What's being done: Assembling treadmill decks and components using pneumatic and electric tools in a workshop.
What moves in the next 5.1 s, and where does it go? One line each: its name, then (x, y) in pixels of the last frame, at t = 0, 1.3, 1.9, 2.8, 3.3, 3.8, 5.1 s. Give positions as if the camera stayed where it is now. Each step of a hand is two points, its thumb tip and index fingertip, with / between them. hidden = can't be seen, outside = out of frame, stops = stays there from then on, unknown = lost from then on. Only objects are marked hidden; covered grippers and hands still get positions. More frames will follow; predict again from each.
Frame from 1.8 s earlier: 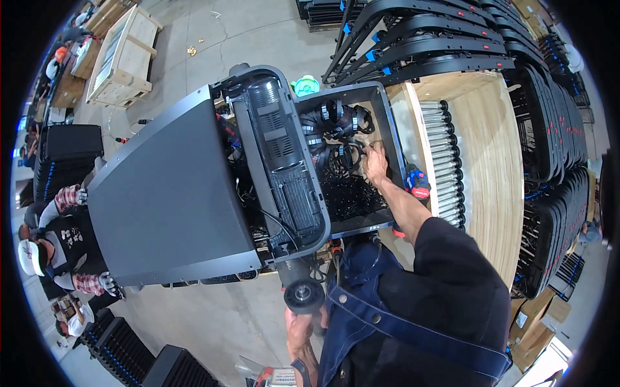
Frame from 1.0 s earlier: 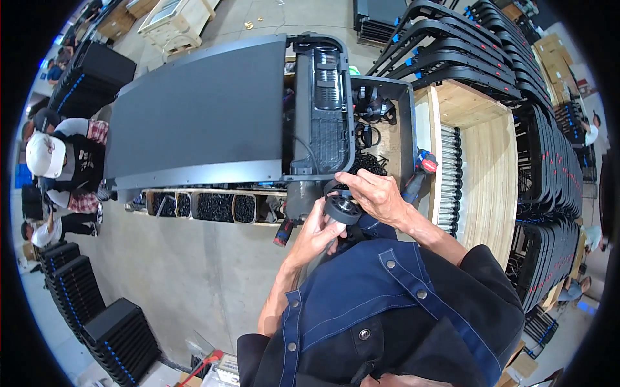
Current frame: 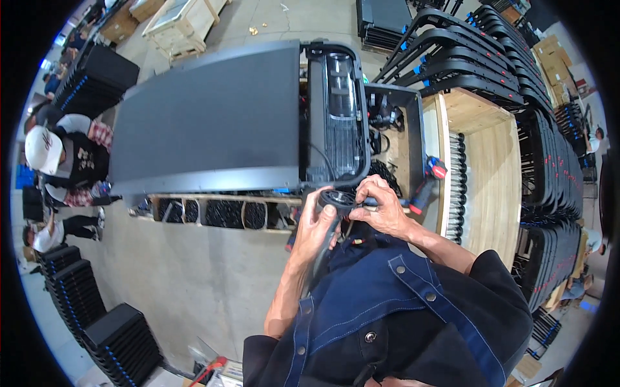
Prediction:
black plastic wheel: (337, 200) (267, 40) (268, 51) (312, 53) (316, 52) stops
left hand: (334, 205)/(332, 187) (263, 127)/(257, 122) (289, 200)/(286, 200) (319, 191)/(315, 193) (312, 191)/(304, 187) (310, 192)/(308, 188) (305, 186)/(313, 187)
right hand: (351, 219)/(361, 200) (256, 44)/(265, 51) (270, 46)/(287, 57) (318, 50)/(326, 59) (324, 45)/(325, 44) (370, 191)/(370, 191) (331, 201)/(329, 195)

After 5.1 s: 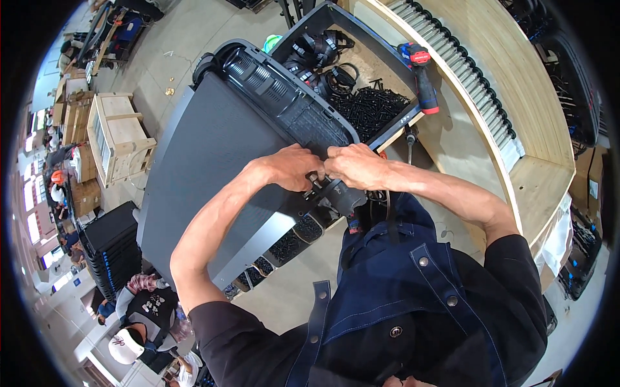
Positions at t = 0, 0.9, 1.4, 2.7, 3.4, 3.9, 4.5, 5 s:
blue and red cordless drill with long bit: (418, 64) (426, 67) (429, 144) (404, 114) (399, 106) (419, 59) (417, 59) (403, 60)
left hand: (310, 187)/(318, 179) (318, 187)/(317, 183) (316, 192)/(315, 188) (316, 185)/(319, 170) (260, 191)/(240, 188) (258, 198)/(240, 194) (254, 245)/(236, 237) (233, 279)/(212, 271)
right hand: (345, 177)/(338, 173) (420, 81)/(427, 69) (427, 171)/(419, 150) (416, 143)/(411, 140) (412, 132)/(400, 121) (413, 78)/(417, 67) (429, 96)/(437, 80) (284, 239)/(286, 225)

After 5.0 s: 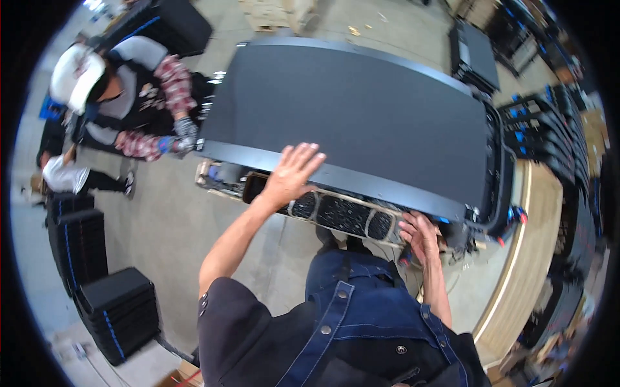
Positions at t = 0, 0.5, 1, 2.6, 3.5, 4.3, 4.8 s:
black treadmill deck: (358, 121) (352, 115) (357, 108) (382, 153) (359, 131) (392, 132) (392, 132)
blue and red cordless drill with short bit: (421, 255) (421, 255) (421, 255) (421, 255) (421, 255) (413, 239) (410, 244)
left hand: (314, 185)/(323, 156) (310, 171)/(325, 155) (311, 177)/(325, 161) (319, 92)/(317, 83) (288, 147)/(288, 137) (367, 231)/(368, 226) (367, 233)/(368, 232)
right hand: (421, 218)/(412, 211) (419, 198)/(410, 194) (417, 198)/(404, 194) (386, 229)/(380, 219) (389, 225)/(390, 221) (403, 247)/(421, 241) (411, 261)/(425, 247)

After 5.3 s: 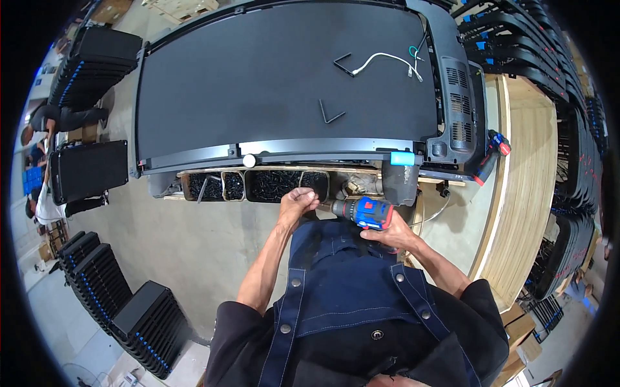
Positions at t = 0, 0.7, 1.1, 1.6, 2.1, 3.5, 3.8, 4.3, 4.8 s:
blue and red cordless drill with short bit: (368, 213) (374, 204) (390, 194) (417, 193) (420, 194) (439, 172) (423, 150) (413, 149) (402, 144)
black L-shaped bracket: (328, 117) (328, 117) (328, 117) (319, 115) (339, 120) (372, 136) hidden hidden hidden
left hand: (312, 194)/(313, 193) (303, 184)/(311, 185) (321, 150)/(324, 153) (318, 105)/(310, 88) (334, 131)/(328, 122) (370, 137)/(375, 129) (366, 136)/(370, 127) (366, 135)/(367, 131) (367, 139)/(369, 136)
right hand: (363, 237)/(364, 217) (368, 230)/(367, 204) (376, 219)/(380, 199) (399, 214)/(402, 196) (401, 213)/(405, 192) (433, 196)/(437, 176) (436, 176)/(435, 164) (426, 170)/(424, 154) (425, 165)/(419, 151)

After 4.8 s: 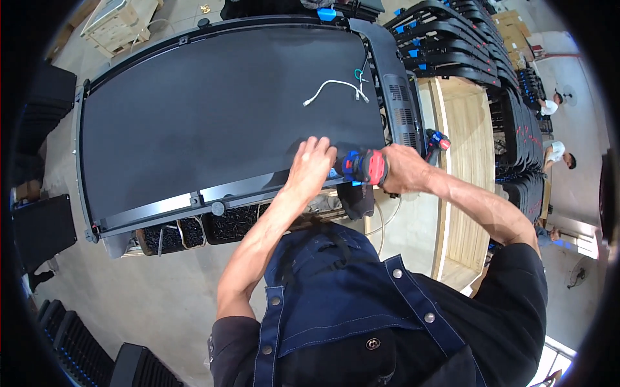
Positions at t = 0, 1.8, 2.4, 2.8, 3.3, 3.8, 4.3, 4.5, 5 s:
black treadmill deck: (247, 116) (247, 116) (247, 116) (247, 116) (247, 116) (247, 116) (247, 116) (247, 116) (223, 115)
blue and red cordless drill with short bit: (363, 166) (377, 223) (391, 195) (362, 174) (360, 175) (347, 178) (307, 239) (308, 215) (243, 264)
left hand: (328, 165)/(329, 162) (298, 208)/(304, 208) (339, 188)/(352, 192) (341, 181)/(353, 185) (343, 183)/(353, 189) (267, 219)/(258, 212) (217, 219)/(206, 200) (196, 220)/(184, 204) (187, 213)/(185, 207)
right hand: (387, 181)/(379, 169) (359, 242)/(355, 222) (383, 218)/(384, 197) (385, 194)/(387, 182) (390, 196)/(383, 182) (391, 190)/(379, 172) (326, 243)/(334, 220) (318, 229)/(328, 211) (269, 166)/(272, 155)

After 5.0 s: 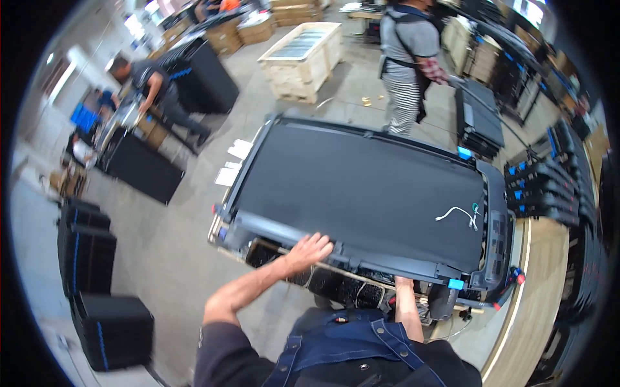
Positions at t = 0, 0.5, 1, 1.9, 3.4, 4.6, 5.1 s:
black treadmill deck: (368, 203) (286, 226) (196, 239) (139, 237) (109, 301) hidden hidden
left hand: (322, 254)/(325, 249) (242, 300)/(204, 261) (94, 320)/(87, 293) (103, 270)/(109, 264) (108, 322)/(110, 320) (168, 263)/(170, 263) (199, 277)/(199, 279)
right hand: (390, 256)/(394, 249) (405, 237)/(389, 230) (241, 234)/(238, 227) (109, 218)/(115, 219) (95, 285)/(99, 287) (192, 367)/(189, 365) (241, 309)/(243, 310)

